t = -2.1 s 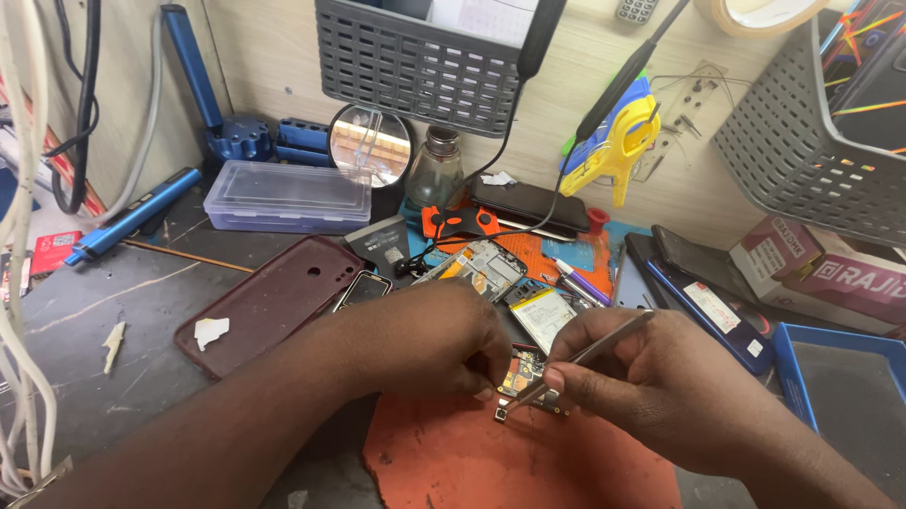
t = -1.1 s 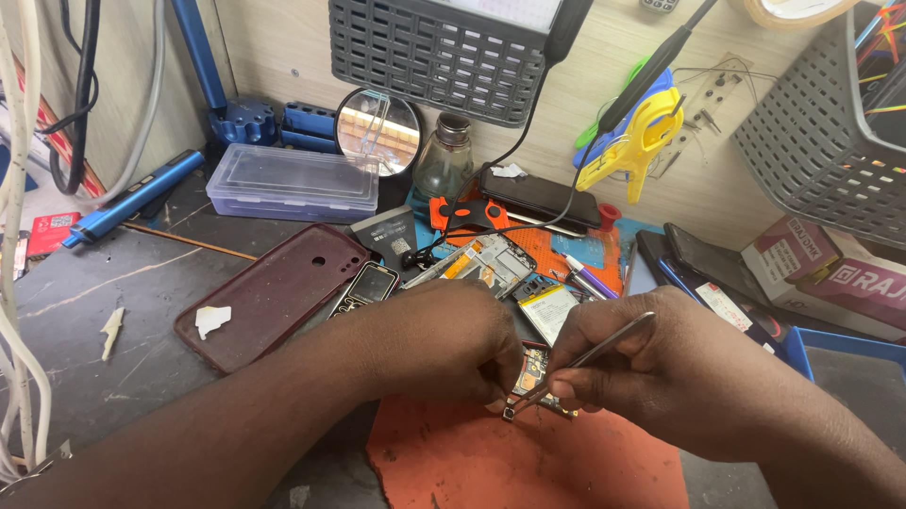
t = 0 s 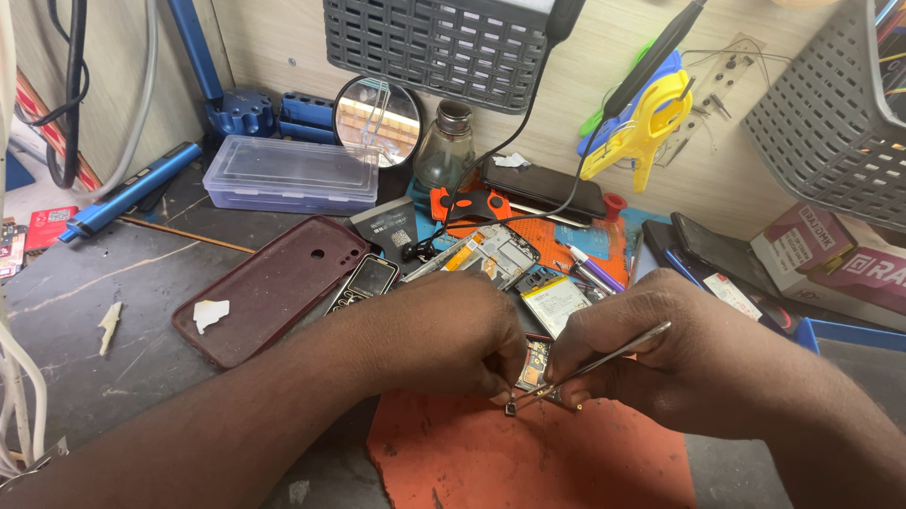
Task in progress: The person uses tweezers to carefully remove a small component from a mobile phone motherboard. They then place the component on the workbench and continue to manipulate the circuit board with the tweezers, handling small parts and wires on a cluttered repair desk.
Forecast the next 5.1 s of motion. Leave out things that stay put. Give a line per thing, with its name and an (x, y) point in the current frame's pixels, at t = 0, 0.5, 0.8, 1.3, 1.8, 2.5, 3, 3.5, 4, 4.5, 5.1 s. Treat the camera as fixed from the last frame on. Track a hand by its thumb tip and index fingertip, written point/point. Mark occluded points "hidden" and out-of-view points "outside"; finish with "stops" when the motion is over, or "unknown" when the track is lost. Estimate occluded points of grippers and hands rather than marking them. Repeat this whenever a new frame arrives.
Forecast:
metal tweezers: (595, 363) (598, 369) (596, 370) (594, 374) (674, 351) (659, 356) (627, 365) (605, 368) (605, 368) (597, 378) (592, 397)
left hand: (498, 403)/(499, 393) (496, 397)/(499, 393) (494, 396)/(495, 394) (495, 400)/(501, 394) (508, 428)/(525, 410) (505, 422)/(504, 415) (495, 429)/(495, 415) (496, 427)/(493, 414) (495, 423)/(498, 414) stops
right hand: (570, 396)/(562, 388) (569, 409)/(563, 395) (566, 409)/(556, 395) (563, 411)/(550, 399) (641, 398)/(617, 382) (628, 383)/(633, 364) (595, 395)/(586, 377) (577, 400)/(579, 383) (580, 401)/(582, 384) (563, 416)/(563, 405) (553, 431)/(554, 422)

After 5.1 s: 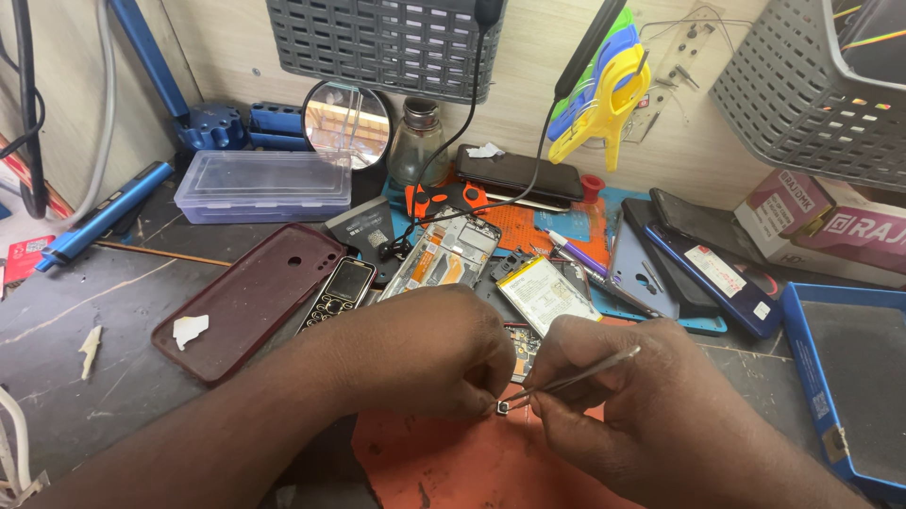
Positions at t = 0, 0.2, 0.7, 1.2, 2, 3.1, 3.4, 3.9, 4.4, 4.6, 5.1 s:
metal tweezers: (573, 376) (573, 371) (575, 370) (578, 372) (580, 368) (630, 337) (623, 335) (647, 308) (660, 316) (659, 321) (661, 344)
small square phone component: (503, 407) (503, 406) (503, 404) (504, 405) (506, 403) (505, 400) (506, 395) (510, 354) (513, 314) (508, 305) (513, 303)
opened silver phone chassis: (446, 260) (442, 257) (436, 257) (433, 260) (436, 259) (464, 239) stops
left hand: (476, 408)/(479, 402) (477, 410)/(480, 401) (484, 416)/(486, 406) (487, 413)/(486, 404) (480, 413)/(482, 408) (491, 405)/(495, 400) (492, 402)/(474, 392) (512, 387)/(507, 366) (521, 328)/(521, 316) (513, 326)/(510, 306) (516, 327)/(518, 305)
right hand: (537, 414)/(538, 404) (541, 413)/(536, 403) (544, 410)/(537, 399) (552, 410)/(536, 399) (561, 403)/(542, 394) (594, 375)/(589, 358) (590, 372)/(588, 352) (600, 332)/(606, 321) (605, 320)/(619, 300) (615, 317)/(598, 290) (593, 350)/(584, 335)

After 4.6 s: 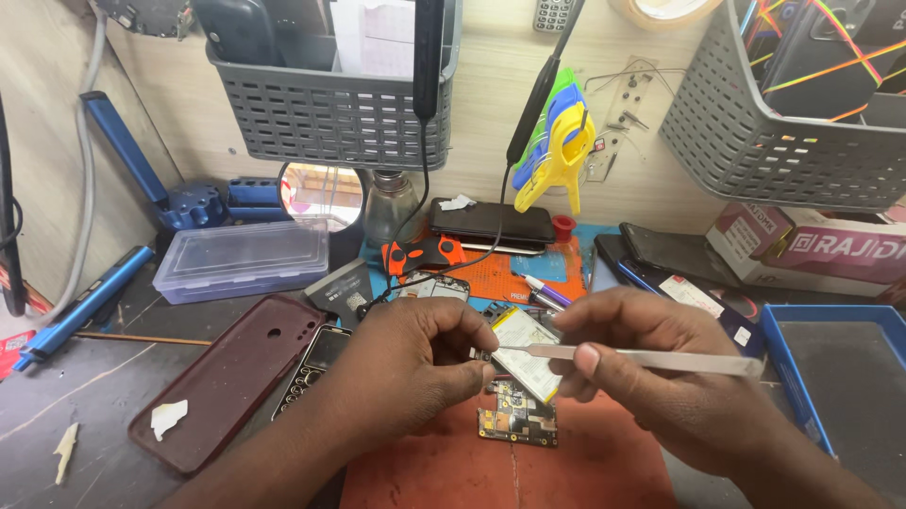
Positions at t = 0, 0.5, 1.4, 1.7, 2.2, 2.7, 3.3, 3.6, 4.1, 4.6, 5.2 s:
metal tweezers: (631, 358) (634, 383) (627, 391) (626, 392) (625, 393) (629, 380) (630, 391) (637, 401) (648, 397) (644, 394) (656, 388)
small square phone component: (483, 355) (488, 352) (491, 354) (491, 354) (493, 354) (494, 349) (495, 353) (497, 358) (495, 338) (498, 345) (504, 366)
left hand: (489, 377)/(486, 356) (492, 377)/(494, 353) (498, 374)/(495, 347) (497, 373)/(494, 346) (496, 375)/(495, 349) (496, 367)/(499, 345) (495, 371)/(500, 360) (498, 374)/(505, 366) (489, 352)/(500, 332) (491, 354)/(503, 337) (499, 380)/(511, 372)
right hand: (588, 358)/(571, 330) (568, 394)/(560, 380) (555, 395)/(547, 380) (556, 396)/(548, 379) (556, 394)/(546, 375) (557, 384)/(556, 361) (557, 393)/(562, 384) (550, 396)/(551, 381) (570, 388)/(562, 362) (564, 395)/(555, 368) (556, 400)/(548, 379)

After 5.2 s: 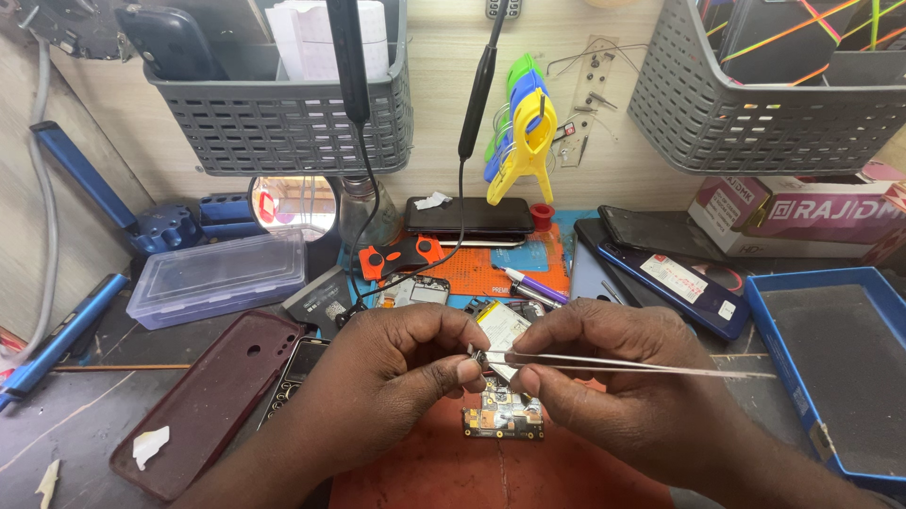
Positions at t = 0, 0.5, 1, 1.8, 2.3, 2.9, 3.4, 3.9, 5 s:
metal tweezers: (628, 365) (630, 363) (632, 383) (627, 368) (629, 370) (625, 371) (632, 389) (633, 400) (632, 419)
small square phone component: (478, 356) (479, 356) (478, 357) (474, 343) (478, 346) (479, 353) (480, 361) (484, 369) (486, 377)
left hand: (474, 371)/(486, 362) (475, 369)/(490, 362) (474, 369)/(492, 365) (471, 353)/(486, 347) (472, 358)/(487, 345) (473, 362)/(487, 355) (476, 371)/(491, 366) (479, 377)/(492, 379) (479, 384)/(491, 386)
right hand: (530, 386)/(522, 366) (526, 382)/(527, 361) (521, 395)/(522, 367) (528, 374)/(517, 349) (534, 363)/(518, 348) (528, 371)/(516, 361) (518, 388)/(507, 385) (518, 396)/(513, 384) (523, 409)/(517, 395)

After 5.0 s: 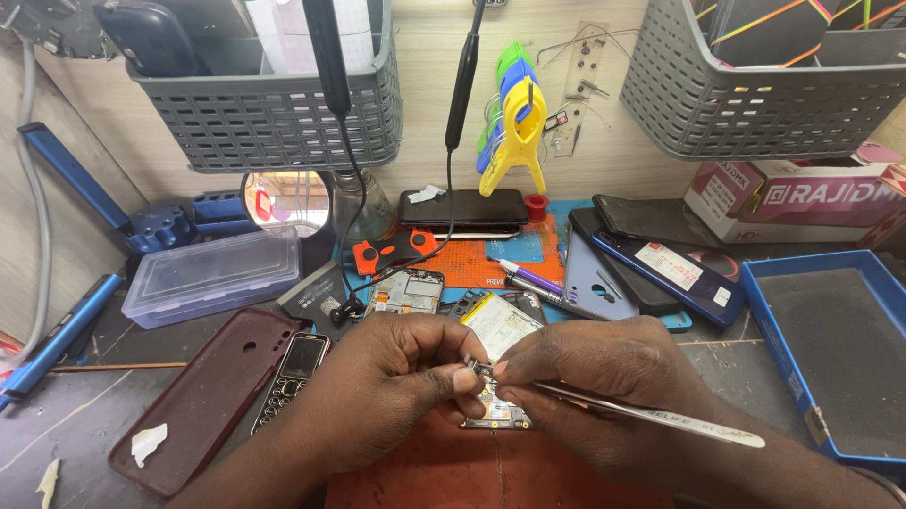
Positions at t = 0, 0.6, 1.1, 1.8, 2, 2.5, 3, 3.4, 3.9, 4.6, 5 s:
metal tweezers: (626, 409) (623, 425) (623, 455) (629, 392) (632, 387) (632, 369) (632, 372) (626, 371) (632, 403) (634, 458) (608, 478)
small square phone component: (480, 369) (479, 374) (474, 377) (469, 353) (474, 352) (470, 337) (470, 340) (472, 354) (473, 374) (476, 387) (470, 391)
left hand: (473, 376)/(486, 378) (471, 376)/(483, 378) (470, 384)/(483, 385) (465, 364)/(480, 358) (466, 360)/(488, 349) (456, 342)/(475, 330) (464, 350)/(482, 345) (467, 364)/(480, 363) (471, 383)/(484, 385) (472, 390)/(486, 395) (468, 399)/(482, 404)
right hand: (516, 401)/(510, 387) (510, 414)/(508, 394) (512, 422)/(504, 403) (518, 391)/(508, 372) (517, 388)/(505, 375) (528, 367)/(513, 355) (528, 372)/(511, 360) (522, 381)/(506, 374) (514, 408)/(509, 386) (507, 428)/(506, 411) (522, 450)/(498, 429)

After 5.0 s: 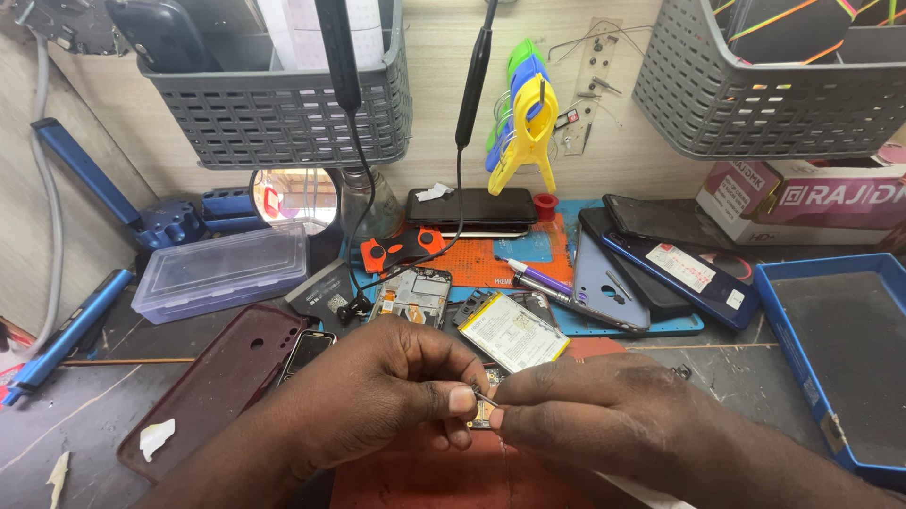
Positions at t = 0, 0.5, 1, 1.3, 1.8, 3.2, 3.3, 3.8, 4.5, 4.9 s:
metal tweezers: (617, 482) (622, 494) (620, 500) (624, 497) (651, 376) (653, 379) (655, 382) (661, 431) (675, 398) (661, 367)
small square phone component: (477, 392) (475, 393) (473, 396) (472, 397) (474, 343) (486, 351) (487, 352) (490, 369) (472, 348) (481, 337)
left hand: (475, 400)/(489, 404) (471, 403)/(485, 404) (468, 404)/(485, 405) (470, 407)/(481, 409) (468, 353)/(479, 345) (485, 362)/(492, 356) (486, 364)/(493, 358) (486, 380)/(497, 383) (468, 362)/(478, 354) (472, 351)/(483, 334)
right hand: (529, 451)/(506, 430) (536, 468)/(495, 430) (548, 476)/(495, 435) (547, 475)/(506, 444) (541, 377)/(518, 357) (541, 377)/(519, 368) (538, 381)/(519, 373) (531, 423)/(527, 392) (560, 391)/(536, 357) (564, 356)/(527, 332)

